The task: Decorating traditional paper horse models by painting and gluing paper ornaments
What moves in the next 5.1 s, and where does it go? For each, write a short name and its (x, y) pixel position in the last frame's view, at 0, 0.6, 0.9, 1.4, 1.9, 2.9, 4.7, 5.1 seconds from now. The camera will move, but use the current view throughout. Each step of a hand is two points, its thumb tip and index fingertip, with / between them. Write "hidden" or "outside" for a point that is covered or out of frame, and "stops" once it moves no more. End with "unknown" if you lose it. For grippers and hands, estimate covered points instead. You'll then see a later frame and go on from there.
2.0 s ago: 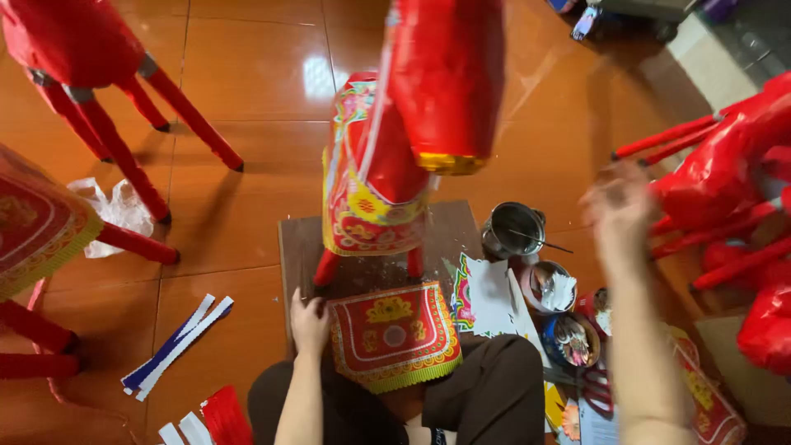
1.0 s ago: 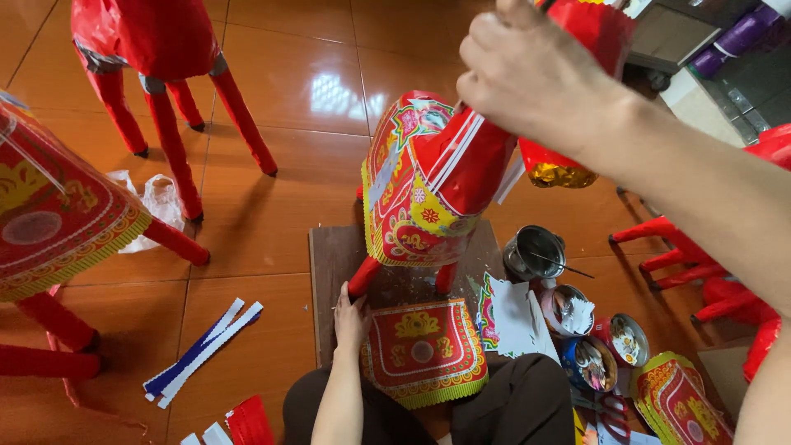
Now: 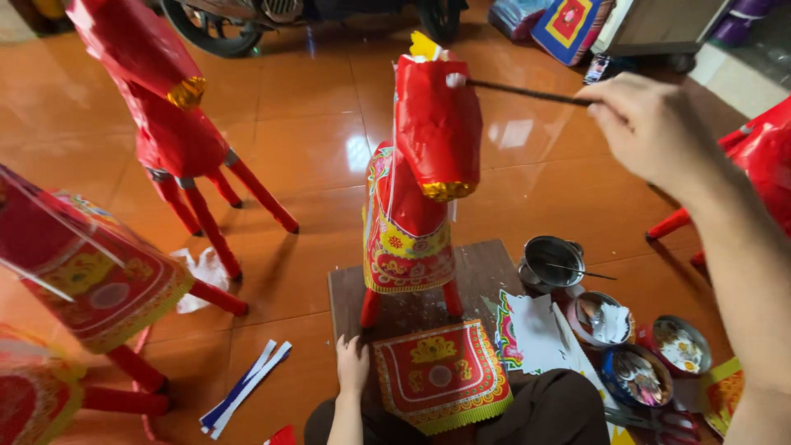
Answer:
glue brush with thin dark handle: (529, 93) (522, 125) (526, 139) (515, 141) (520, 102) hidden hidden (546, 291)
blue serrated paper strip with white back: (253, 368) (253, 368) (253, 368) (253, 368) (253, 368) (253, 368) (231, 399) (256, 407)
blue paper strip: (235, 394) (235, 394) (235, 394) (235, 394) (235, 394) (235, 394) (204, 423) (258, 397)
white serrated paper strip: (251, 388) (251, 388) (251, 388) (251, 388) (251, 388) (251, 388) (203, 428) (257, 392)
left hand: (365, 344)/(359, 335) (350, 382)/(352, 378) (354, 382)/(356, 378) (353, 382)/(355, 377) (353, 382)/(354, 379) outside (254, 361)/(256, 360) (228, 363)/(229, 370)
right hand: (596, 107)/(577, 91) (566, 131)/(552, 120) (577, 150)/(557, 138) (551, 163)/(541, 149) (547, 101)/(536, 99) (544, 296)/(550, 285) unknown

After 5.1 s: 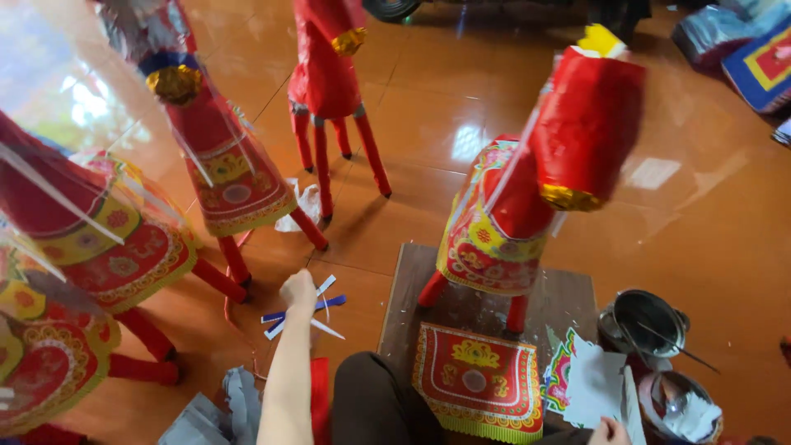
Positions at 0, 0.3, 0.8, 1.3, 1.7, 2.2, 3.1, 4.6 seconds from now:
blue serrated paper strip with white back: (316, 321) (437, 348) (498, 390) (543, 298) (559, 182) (555, 182) (512, 186) (499, 187)
left hand: (308, 276)/(307, 283) (425, 350)/(425, 349) (436, 365)/(442, 365) (411, 280)/(415, 277) (376, 154)/(381, 161) (390, 156)/(391, 161) (494, 149)/(488, 151) (493, 162)/(493, 154)
right hand: (599, 419)/(600, 408) (472, 378)/(475, 347) (550, 414)/(546, 409) (729, 338)/(733, 332) outside (784, 219)/(790, 219) (565, 160)/(563, 163) (573, 178)/(577, 159)

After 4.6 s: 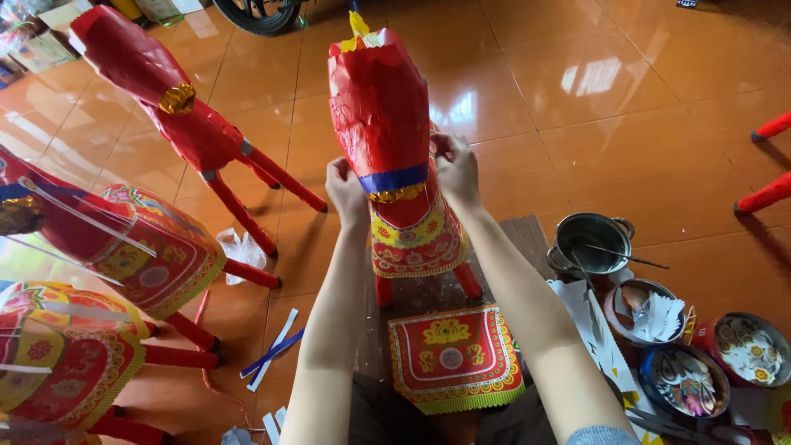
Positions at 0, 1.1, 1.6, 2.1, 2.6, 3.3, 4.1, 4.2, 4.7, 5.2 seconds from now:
white paper tassel: hidden hidden hidden (293, 437) outside outside (233, 436) (249, 408) (424, 363) (417, 343)
white paper tassel: hidden hidden hidden (297, 433) outside outside (235, 435) (251, 407) (427, 367) (422, 346)
left hand: (358, 166)/(356, 158) (353, 170)/(369, 154) (280, 343)/(279, 341) (277, 414)/(278, 415) (287, 411)/(283, 415) (283, 419)/(270, 420) (238, 429)/(230, 424) (255, 400)/(243, 396) (431, 342)/(420, 330) (415, 329)/(415, 330)
right hand: (436, 155)/(430, 135) (441, 158)/(434, 147) (552, 354)/(553, 351) (581, 374)/(576, 368) (576, 368)/(571, 361) (576, 367)/(572, 360) (539, 356)/(538, 352) (493, 350)/(489, 350) (440, 341)/(440, 333) (539, 284)/(542, 277)

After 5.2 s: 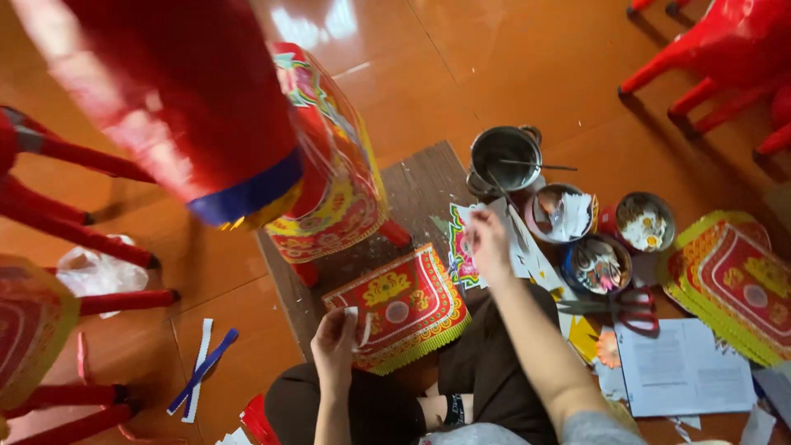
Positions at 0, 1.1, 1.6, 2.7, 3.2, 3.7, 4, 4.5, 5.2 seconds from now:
white paper tassel: (357, 326) (381, 332) (379, 321) (361, 370) (352, 349) (264, 335) (213, 259) (214, 245) (216, 225)
white paper tassel: (363, 329) (381, 339) (382, 320) (393, 318) (392, 302) (396, 238) (381, 196) (325, 177) (322, 184)
left hand: (351, 316)/(351, 315) (380, 320)/(381, 317) (381, 311)/(378, 303) (383, 339)/(381, 315) (365, 334)/(360, 307) (257, 303)/(240, 278) (212, 245)/(188, 223) (180, 202)/(145, 177) (202, 218)/(148, 180)
right hand: (469, 225)/(471, 216) (481, 163)/(479, 156) (447, 193)/(445, 180) (394, 328)/(382, 333) (401, 315)/(384, 319) (402, 231)/(394, 218) (373, 177)/(358, 157) (294, 146)/(284, 126) (281, 138)/(274, 121)

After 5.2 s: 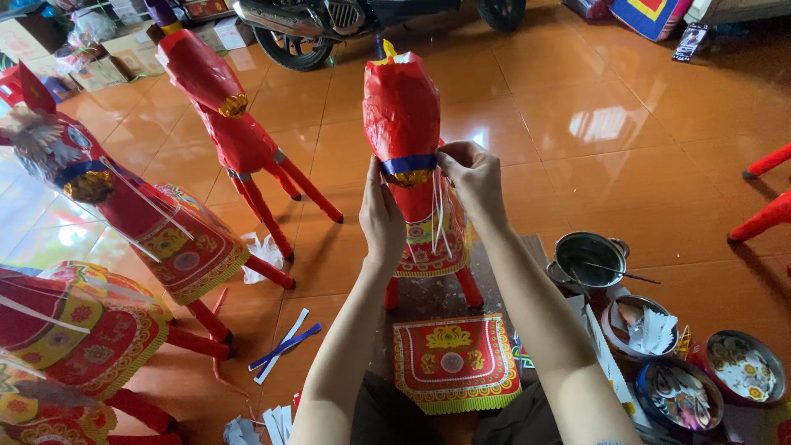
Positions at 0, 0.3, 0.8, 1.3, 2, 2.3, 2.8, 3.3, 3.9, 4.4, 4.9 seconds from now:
white paper tassel: (387, 192) (389, 199) (391, 204) (394, 219) (397, 229) stops
paper eye cutout: hidden hidden hidden hidden hidden hidden hidden hidden hidden (692, 380) (604, 370)
paper eye cutout: hidden hidden hidden hidden hidden hidden hidden hidden hidden (695, 383) (605, 373)
left hand: (381, 187)/(372, 159) (374, 188)/(364, 159) (376, 187)/(373, 157) (376, 186)/(375, 157) (367, 196)/(356, 167) (366, 259)/(353, 239) (389, 359)/(386, 373) (425, 390)/(422, 378) (426, 394)/(426, 394) (426, 397)/(425, 396) (515, 381)/(516, 376)
right hand: (436, 156)/(436, 148) (453, 163)/(446, 152) (450, 170)/(435, 150) (451, 171)/(437, 152) (452, 176)/(438, 156) (471, 240)/(459, 230) (674, 444)/outside (678, 444)/(674, 435) (698, 398)/(693, 393) (698, 386)/(698, 383) (606, 367)/(607, 366)

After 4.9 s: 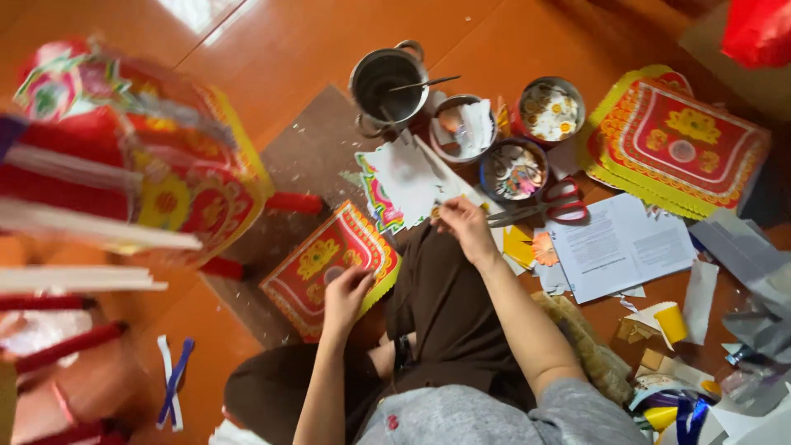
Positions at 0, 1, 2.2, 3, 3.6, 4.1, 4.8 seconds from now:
paper eye cutout: (436, 213) (370, 272) outside outside outside outside outside
paper eye cutout: (439, 215) (446, 267) (348, 261) outside outside outside outside
left hand: (374, 277)/(373, 270) (373, 272)/(368, 271) outside outside outside outside outside
right hand: (436, 210)/(438, 207) (445, 266)/(443, 253) (347, 261)/(344, 261) outside outside outside outside

